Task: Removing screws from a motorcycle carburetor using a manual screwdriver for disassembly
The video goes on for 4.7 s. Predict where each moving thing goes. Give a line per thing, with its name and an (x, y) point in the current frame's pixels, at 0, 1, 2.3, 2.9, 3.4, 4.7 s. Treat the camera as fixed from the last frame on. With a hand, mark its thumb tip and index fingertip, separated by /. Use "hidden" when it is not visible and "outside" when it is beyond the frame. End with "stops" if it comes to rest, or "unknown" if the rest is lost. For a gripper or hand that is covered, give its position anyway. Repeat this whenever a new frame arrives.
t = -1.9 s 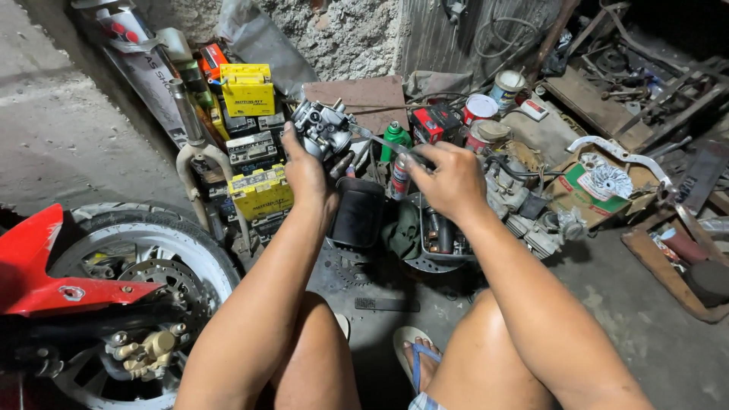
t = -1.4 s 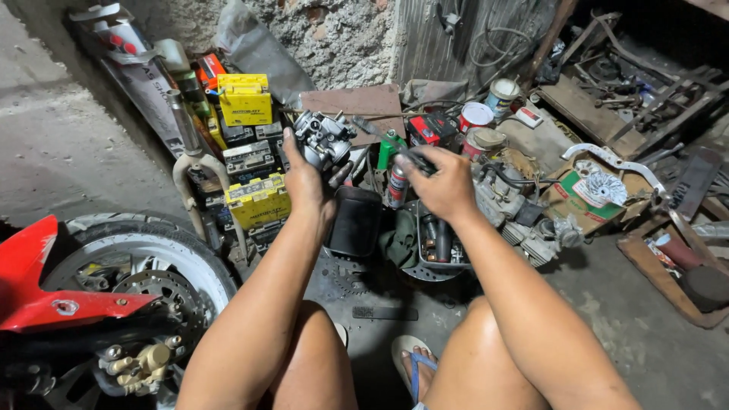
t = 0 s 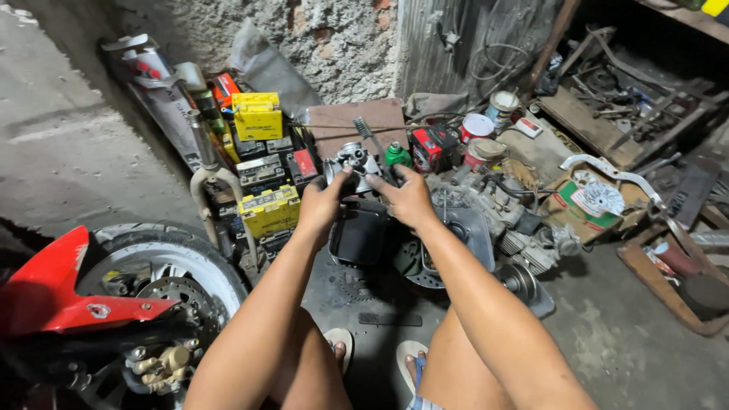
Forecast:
silver metal carburetor: (351, 166) (352, 176) (322, 157) stops
dark toothbrush: (377, 149) (383, 155) (385, 174) (383, 175) (386, 175) (379, 167)
left hand: (350, 165)/(338, 179) (348, 175)/(329, 178) (313, 160)/(296, 169) (315, 160)/(300, 169) (314, 160)/(300, 177) (315, 157)/(298, 168)
right hand: (368, 177)/(378, 174) (367, 182)/(375, 184) (407, 189)/(405, 187) (398, 185)/(398, 182) (401, 182)/(401, 182) (387, 174)/(387, 180)

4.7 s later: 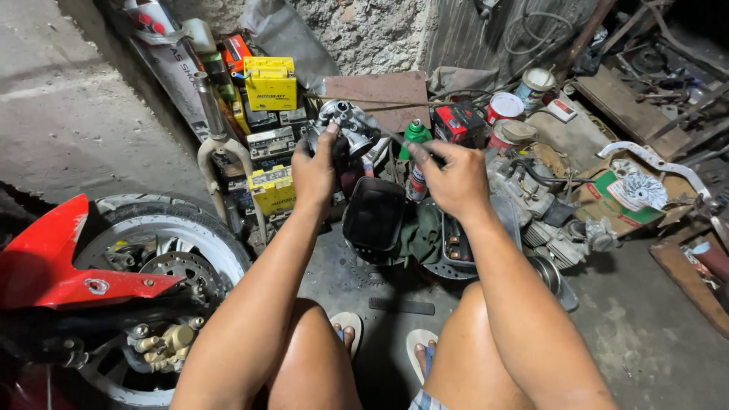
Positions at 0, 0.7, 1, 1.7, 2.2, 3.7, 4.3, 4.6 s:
dark toothbrush: (404, 142) (407, 150) (400, 150) (402, 151) (409, 149) (413, 149) (405, 156) (404, 158)
left hand: (332, 128)/(312, 140) (321, 127)/(320, 142) (327, 126)/(311, 140) (321, 127)/(310, 138) (324, 126)/(308, 139) (324, 127)/(322, 146) (306, 124)/(342, 137) (306, 115)/(341, 138)
right hand: (413, 150)/(413, 157) (422, 158)/(426, 165) (414, 160)/(417, 165) (417, 162)/(419, 167) (428, 163)/(431, 167) (422, 157)/(431, 164) (417, 164)/(422, 175) (415, 166)/(422, 178)

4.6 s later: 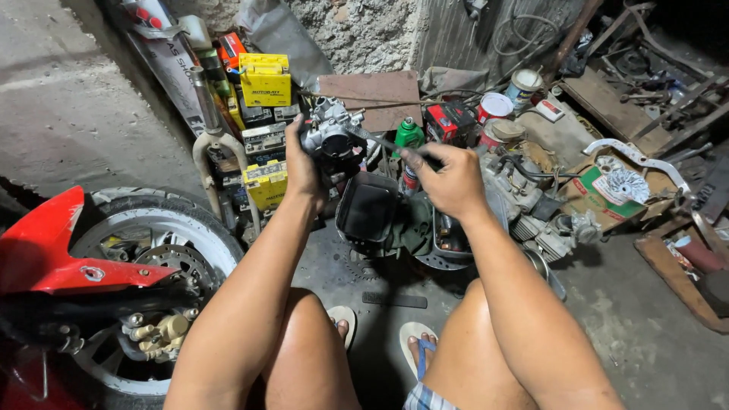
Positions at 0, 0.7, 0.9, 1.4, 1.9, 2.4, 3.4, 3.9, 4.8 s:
silver metal carburetor: (333, 129) (337, 131) (338, 130) (331, 127) (344, 121) (348, 116) (348, 116) (344, 133) (372, 149)
dark toothbrush: (394, 147) (400, 129) (403, 135) (388, 157) (386, 153) (390, 148) (385, 164) (409, 138) (403, 129)
left hand: (299, 104)/(333, 127) (305, 103)/(336, 127) (307, 102)/(336, 126) (286, 109)/(332, 128) (335, 116)/(328, 129) (347, 122)/(320, 125) (350, 124)/(313, 118) (366, 152)/(320, 117) (395, 171)/(359, 124)
right hand: (405, 154)/(412, 166) (418, 142)/(421, 160) (415, 145)/(419, 162) (399, 163)/(408, 167) (397, 168)/(400, 163) (398, 161)/(405, 166) (389, 177)/(392, 173) (428, 153)/(426, 149) (397, 153)/(402, 144)

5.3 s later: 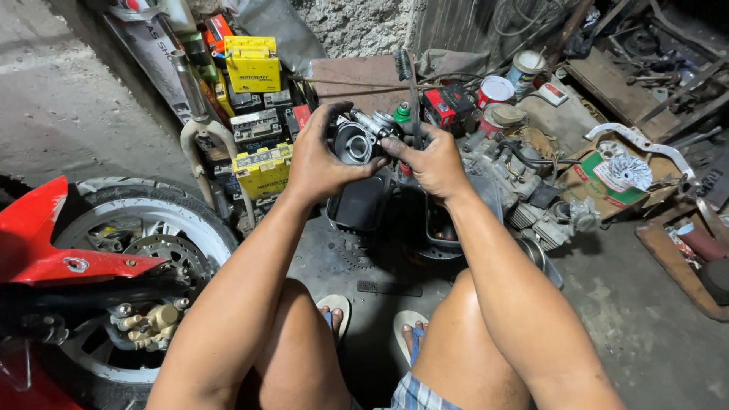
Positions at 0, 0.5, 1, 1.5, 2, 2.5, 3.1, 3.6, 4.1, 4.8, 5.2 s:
silver metal carburetor: (363, 137) (374, 113) (334, 117) (317, 114) (303, 115) (312, 114) (330, 117) (328, 117) (336, 115) (325, 115) (335, 117)
dark toothbrush: (413, 95) (446, 85) (418, 97) (403, 143) (391, 181) (390, 118) (381, 132) (379, 136) (388, 131) (365, 131) (375, 124)
left hand: (382, 163)/(349, 103) (352, 125)/(348, 138) (297, 95)/(342, 103) (282, 91)/(329, 98) (267, 95)/(316, 105) (281, 92)/(318, 104) (301, 108)/(312, 120) (300, 110)/(312, 119) (302, 106)/(313, 104) (294, 92)/(322, 96) (294, 104)/(314, 107)
right hand: (377, 140)/(389, 130) (403, 118)/(409, 119) (413, 117)/(408, 117) (395, 203)/(403, 200) (395, 190)/(401, 183) (403, 143)/(399, 139) (397, 153)/(390, 150) (396, 159)/(391, 154) (402, 153)/(396, 147) (382, 152)/(375, 150) (391, 147)/(384, 144)

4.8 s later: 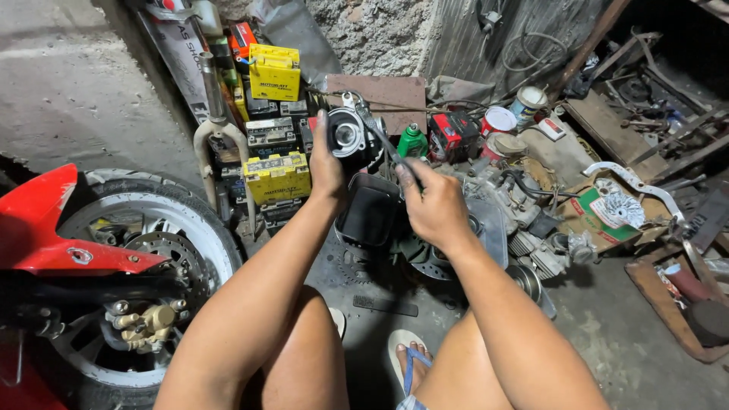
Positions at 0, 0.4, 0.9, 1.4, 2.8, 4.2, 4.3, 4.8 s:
silver metal carburetor: (351, 129) (357, 132) (359, 130) (342, 126) (371, 141) (370, 143) (371, 142) (363, 138)
dark toothbrush: (390, 148) (400, 142) (410, 138) (382, 158) (400, 141) (414, 141) (424, 134) (431, 136)
left hand: (325, 104)/(348, 111) (320, 116)/(337, 120) (320, 110)/(348, 111) (309, 113)/(346, 107) (342, 111)/(371, 134) (341, 125)/(357, 134) (341, 127)/(356, 136) (369, 124)/(344, 124)
right hand: (405, 170)/(397, 168) (414, 166)/(406, 162) (420, 166)/(406, 166) (396, 183)/(390, 180) (406, 172)/(395, 177) (426, 165)/(421, 164) (432, 160)/(427, 159) (440, 159)/(436, 156)

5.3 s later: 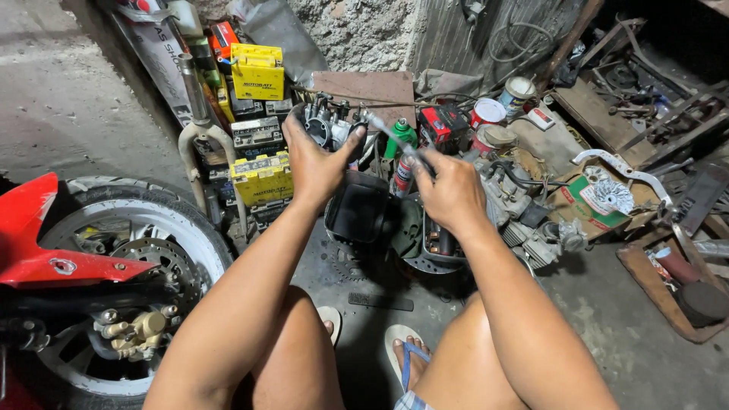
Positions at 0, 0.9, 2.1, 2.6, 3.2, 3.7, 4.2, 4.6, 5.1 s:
silver metal carburetor: (331, 128) (332, 125) (328, 127) (341, 133) (342, 130) (332, 125) (347, 139) (375, 149) (376, 150)
dark toothbrush: (401, 143) (398, 142) (403, 132) (386, 152) (393, 150) (393, 131) (359, 135) (407, 108) (409, 114)
left hand: (361, 134)/(300, 107) (360, 143)/(301, 103) (354, 151)/(303, 105) (361, 165)/(319, 100) (358, 161)/(317, 97) (360, 141)/(302, 110) (372, 147)/(321, 142) (341, 131)/(361, 160) (354, 135)/(366, 135)
right hand: (415, 168)/(413, 161) (416, 170)/(413, 164) (414, 150)/(414, 154) (406, 171)/(403, 167) (412, 172)/(409, 167) (387, 171)/(388, 170) (375, 167)/(375, 158) (405, 141)/(408, 147) (404, 144)/(407, 144)

